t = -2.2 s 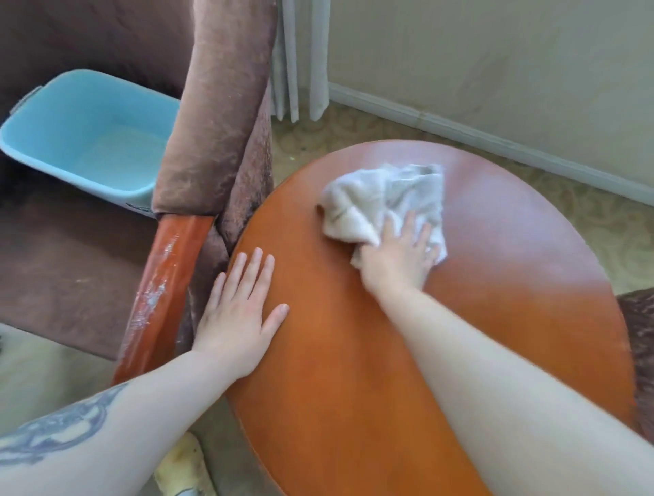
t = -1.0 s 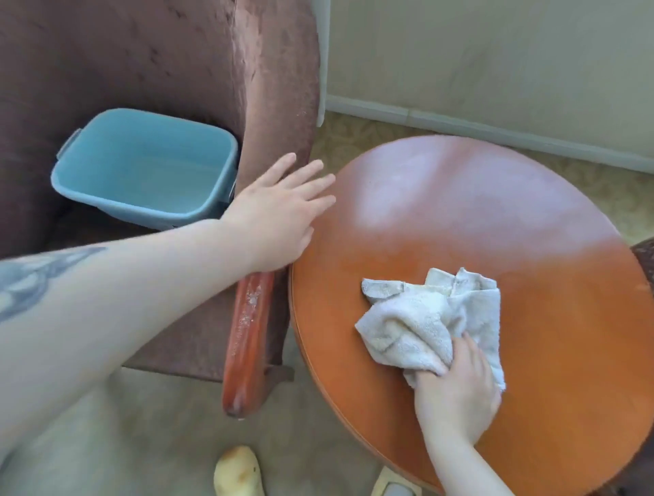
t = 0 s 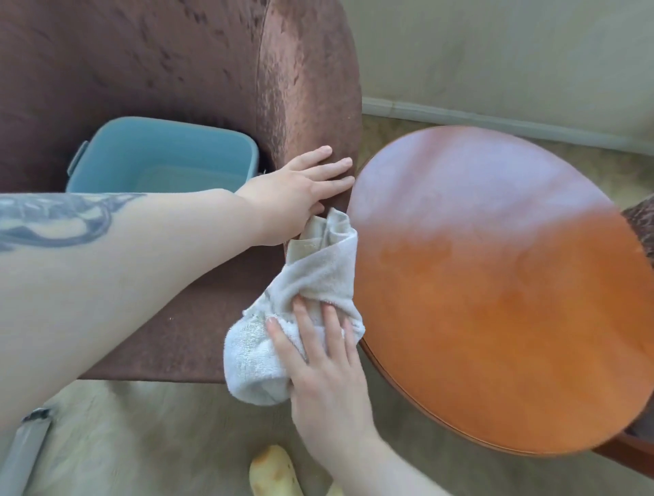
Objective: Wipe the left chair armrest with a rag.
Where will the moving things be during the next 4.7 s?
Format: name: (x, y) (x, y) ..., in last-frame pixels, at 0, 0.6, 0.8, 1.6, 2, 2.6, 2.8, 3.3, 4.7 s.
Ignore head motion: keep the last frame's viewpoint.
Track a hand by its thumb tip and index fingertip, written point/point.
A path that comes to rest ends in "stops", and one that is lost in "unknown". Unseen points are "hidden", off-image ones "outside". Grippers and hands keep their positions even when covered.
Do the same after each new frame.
white cloth rag: (294, 307) (290, 292) (299, 285) (294, 317) (280, 313) (286, 260) (287, 370) (308, 374) (294, 322)
left hand: (322, 198)/(355, 169) (323, 193)/(355, 166) (325, 199)/(358, 169) (326, 211)/(355, 183) (324, 212)/(355, 186) (325, 211)/(354, 185) (326, 213)/(355, 186) (326, 213)/(357, 187) (322, 209)/(359, 175)
right hand: (301, 365)/(278, 319) (316, 326)/(305, 277) (287, 344)/(302, 287) (262, 355)/(318, 312) (292, 344)/(331, 298) (301, 285)/(346, 242) (287, 412)/(324, 368) (309, 423)/(283, 385) (294, 358)/(318, 302)

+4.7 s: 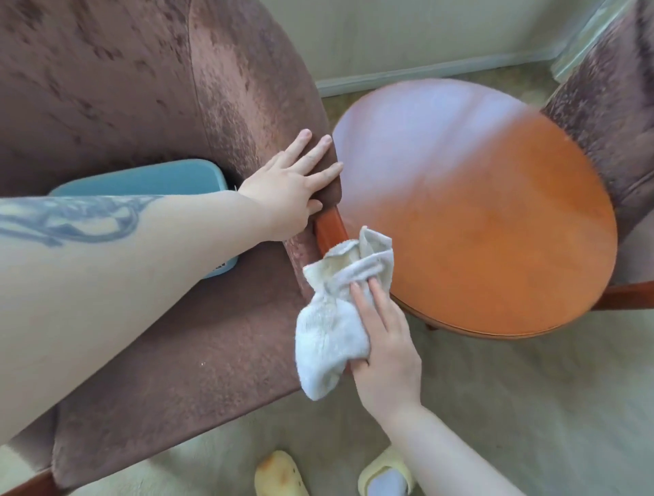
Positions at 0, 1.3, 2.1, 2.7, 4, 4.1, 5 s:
white cloth rag: (339, 307) (413, 341) (340, 297) (312, 271) outside outside outside
left hand: (319, 198)/(341, 156) (318, 195)/(342, 156) (318, 196)/(343, 159) (330, 204)/(340, 161) outside outside outside
right hand: (351, 339)/(355, 280) (384, 333)/(388, 337) (351, 343)/(323, 293) (328, 277)/(322, 245) outside outside outside

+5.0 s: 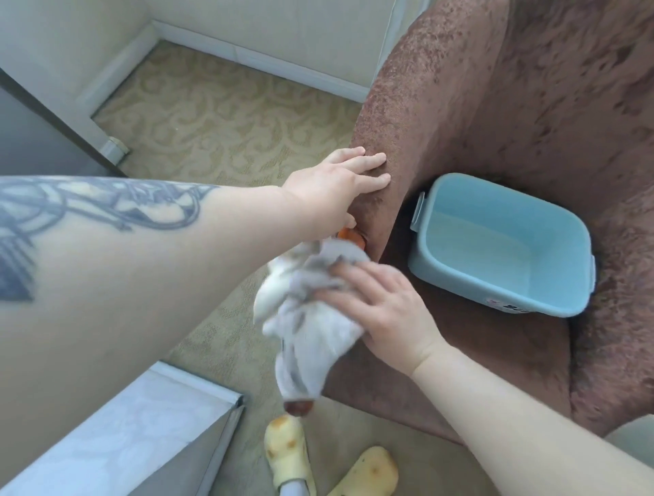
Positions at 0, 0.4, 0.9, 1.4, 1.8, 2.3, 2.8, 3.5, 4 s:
white cloth rag: (307, 317) (299, 365) (299, 395) (327, 391) (312, 379) (319, 330) (322, 346) (338, 277) (332, 293)
left hand: (347, 216)/(391, 169) (348, 248)/(381, 193) (353, 257)/(384, 191) (351, 254)/(387, 192) (360, 257)/(385, 197) (362, 204)/(391, 201) (356, 219)/(388, 208) (382, 217)/(404, 158) (385, 218)/(405, 162)
right hand: (356, 293)/(322, 285) (328, 354)/(312, 360) (340, 397)/(332, 407) (337, 422)/(320, 406) (308, 419)/(320, 384) (271, 415)/(285, 348) (297, 409)/(279, 366) (303, 323)/(354, 267) (323, 327)/(367, 284)

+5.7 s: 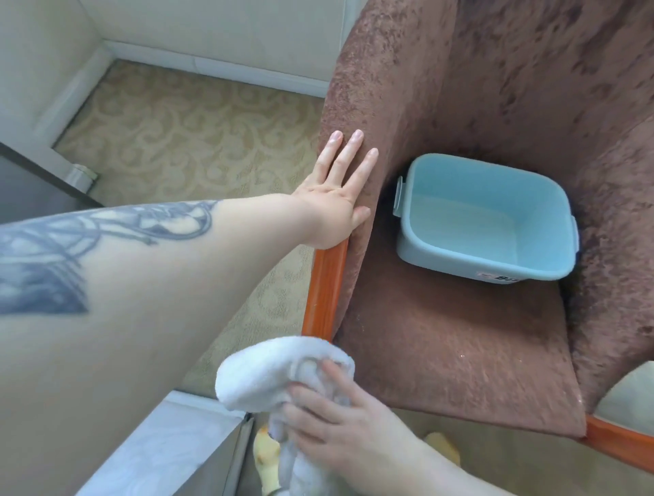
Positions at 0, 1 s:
white cloth rag: (286, 389) (302, 330)
right hand: (309, 412)/(290, 416) (331, 341)/(303, 317)

